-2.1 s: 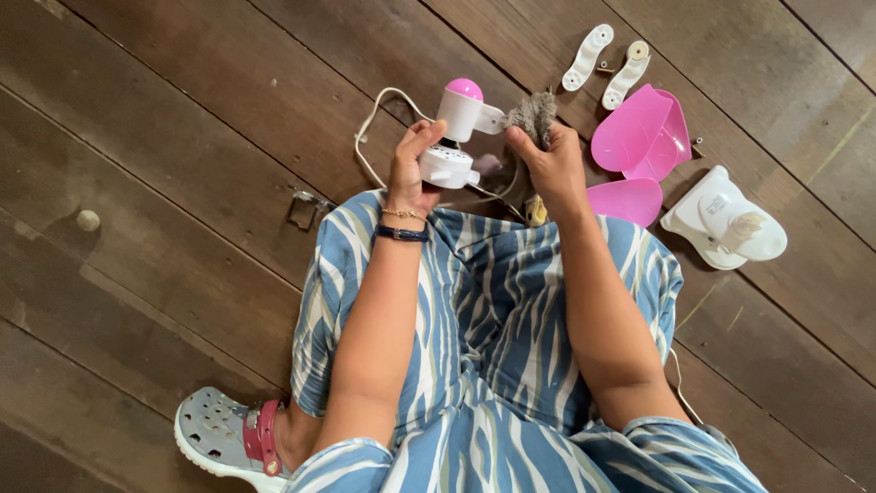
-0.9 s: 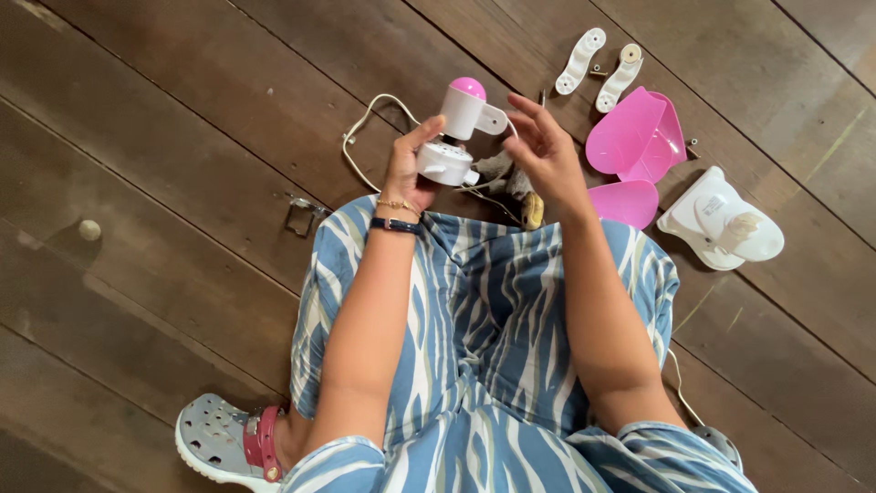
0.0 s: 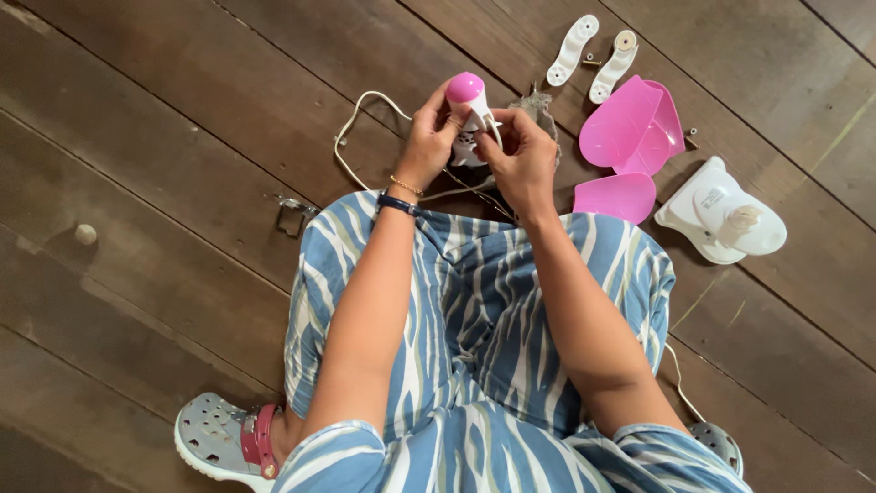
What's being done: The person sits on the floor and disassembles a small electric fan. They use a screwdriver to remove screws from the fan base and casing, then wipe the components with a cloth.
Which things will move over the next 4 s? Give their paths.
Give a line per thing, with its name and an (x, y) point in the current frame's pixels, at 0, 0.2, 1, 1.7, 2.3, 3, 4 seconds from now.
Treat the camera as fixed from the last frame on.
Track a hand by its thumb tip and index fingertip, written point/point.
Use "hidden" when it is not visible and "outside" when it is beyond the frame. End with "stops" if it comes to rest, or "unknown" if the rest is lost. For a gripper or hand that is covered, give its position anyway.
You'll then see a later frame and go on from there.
white fan motor with pink cap and cord: (467, 119) (460, 116) (446, 112) (454, 111) (464, 111) (453, 111) (453, 111)
gray cloth: (535, 120) (535, 120) (535, 120) (535, 120) (535, 120) (535, 120) (495, 161)
white curved plastic arm: (572, 51) (572, 51) (572, 51) (572, 51) (539, 63) (469, 141) (461, 158)
left hand: (467, 104)/(469, 81) (463, 102)/(457, 65) (458, 116)/(445, 59) (464, 118)/(456, 71) (464, 123)/(467, 77) (471, 134)/(472, 111) (451, 158)/(465, 136)
right hand: (476, 133)/(483, 113) (467, 152)/(480, 115) (482, 151)/(482, 129) (570, 68)/(576, 79) (547, 83)/(546, 93) (482, 153)/(487, 160) (506, 137)/(504, 121)

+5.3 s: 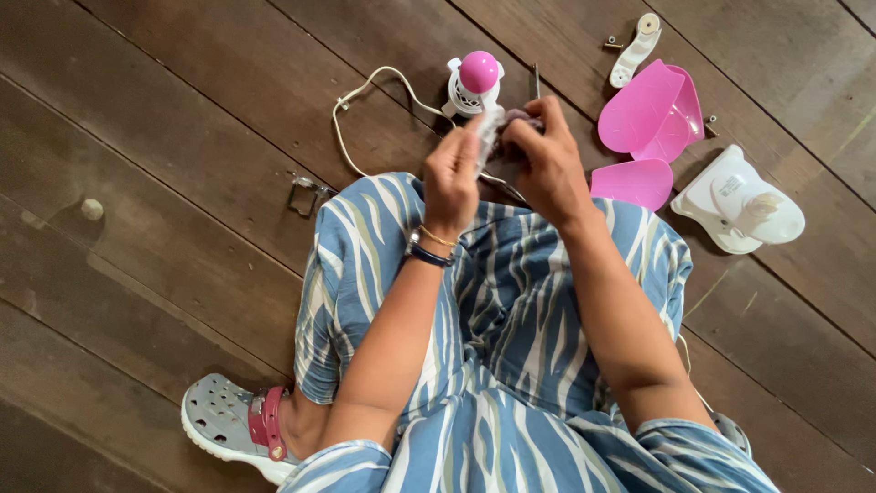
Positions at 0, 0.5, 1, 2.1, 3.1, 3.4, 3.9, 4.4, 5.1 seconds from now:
gray cloth: (517, 134) (492, 143) (529, 144) (499, 144) (503, 145) (512, 138) (507, 139) (496, 149) (505, 150)
white curved plastic arm: (485, 138) (468, 131) (476, 144) (475, 129) (481, 131) (480, 130) (490, 130) (469, 108) (479, 145)
left hand: (467, 132)/(483, 114) (453, 130)/(475, 118) (457, 133)/(485, 129) (459, 123)/(477, 115) (463, 134)/(488, 117) (460, 132)/(489, 119) (475, 135)/(498, 120) (466, 131)/(466, 92) (460, 123)/(485, 125)
right hand: (522, 156)/(512, 135) (497, 162)/(475, 133) (509, 146)/(521, 132) (499, 163)/(481, 140) (514, 169)/(484, 149) (510, 163)/(482, 141) (507, 163)/(496, 151) (498, 160)/(487, 138) (502, 158)/(501, 137)

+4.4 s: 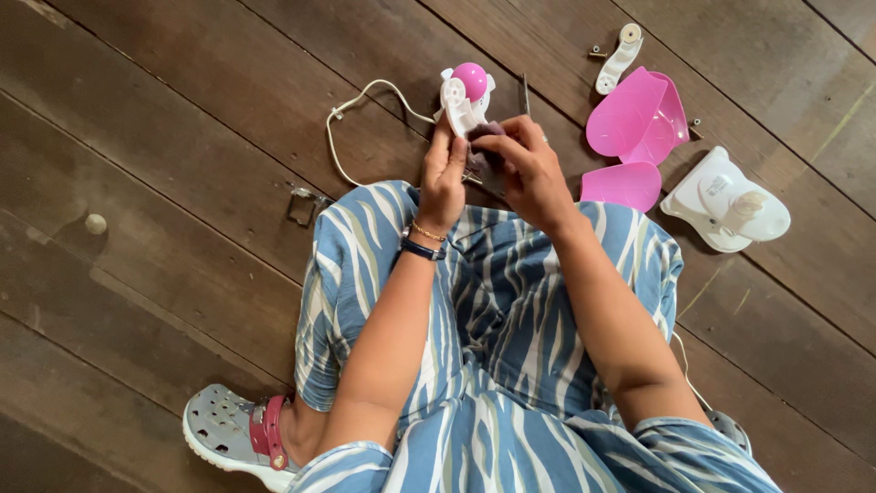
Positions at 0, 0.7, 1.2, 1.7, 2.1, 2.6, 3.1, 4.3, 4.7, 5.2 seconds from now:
gray cloth: (487, 151) (495, 152) (514, 155) (503, 168) (488, 161) (506, 172) (471, 164) (495, 175) (488, 169) (519, 174)
white curved plastic arm: (461, 114) (473, 149) (476, 144) (476, 153) (461, 152) (464, 164) (447, 153) (456, 156) (454, 153) (472, 129)
left hand: (459, 136)/(458, 98) (453, 128)/(478, 130) (442, 126)/(474, 128) (452, 132)/(481, 134) (437, 121)/(468, 140) (427, 122)/(460, 146) (414, 120)/(447, 142) (407, 126)/(447, 145) (408, 123)/(450, 141) (467, 133)/(469, 111)
right hand: (491, 163)/(480, 143) (495, 161)/(494, 141) (503, 153)/(503, 136) (495, 166)/(502, 150) (497, 175)/(474, 159) (521, 172)/(502, 162) (478, 185)/(466, 155) (489, 174)/(501, 167) (495, 166)/(506, 161) (515, 141)/(527, 147)

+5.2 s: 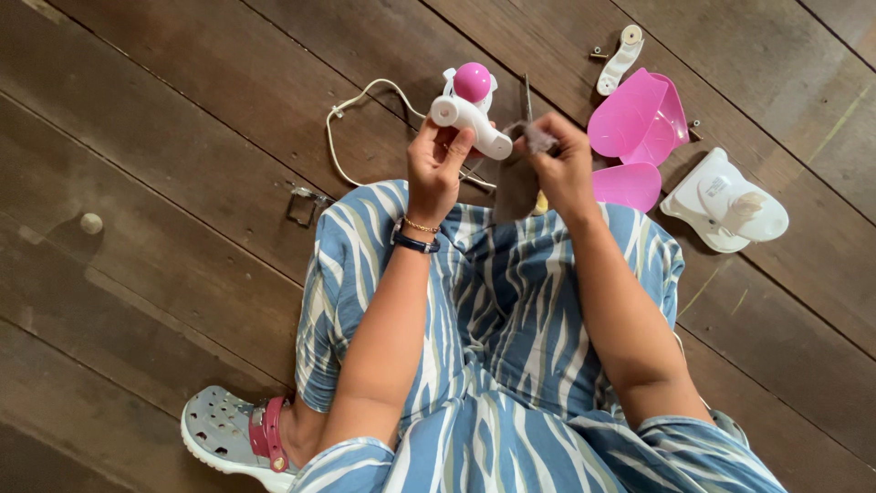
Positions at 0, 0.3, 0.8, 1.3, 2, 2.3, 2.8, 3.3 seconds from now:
gray cloth: (521, 170) (515, 139) (577, 174) (602, 167) (602, 167) (602, 167) (602, 167) (576, 161)
white curved plastic arm: (472, 126) (480, 132) (519, 149) (524, 153) (511, 144) stops
white curved plastic arm: (620, 60) (620, 60) (620, 60) (620, 60) (637, 55) (625, 56) (537, 159) (501, 164)
left hand: (468, 130)/(469, 108) (482, 137)/(479, 118) (520, 169)/(515, 149) (516, 165)/(514, 162) (511, 165)/(507, 154) (528, 159)/(528, 139) (527, 134)/(521, 126) (478, 144)/(482, 153)
right hand: (516, 139)/(527, 145) (507, 157)/(505, 139) (571, 165)/(581, 143) (651, 66)/(660, 70) (653, 25)/(664, 41) (645, 34)/(656, 46) (547, 134)/(565, 137) (590, 137)/(613, 136)

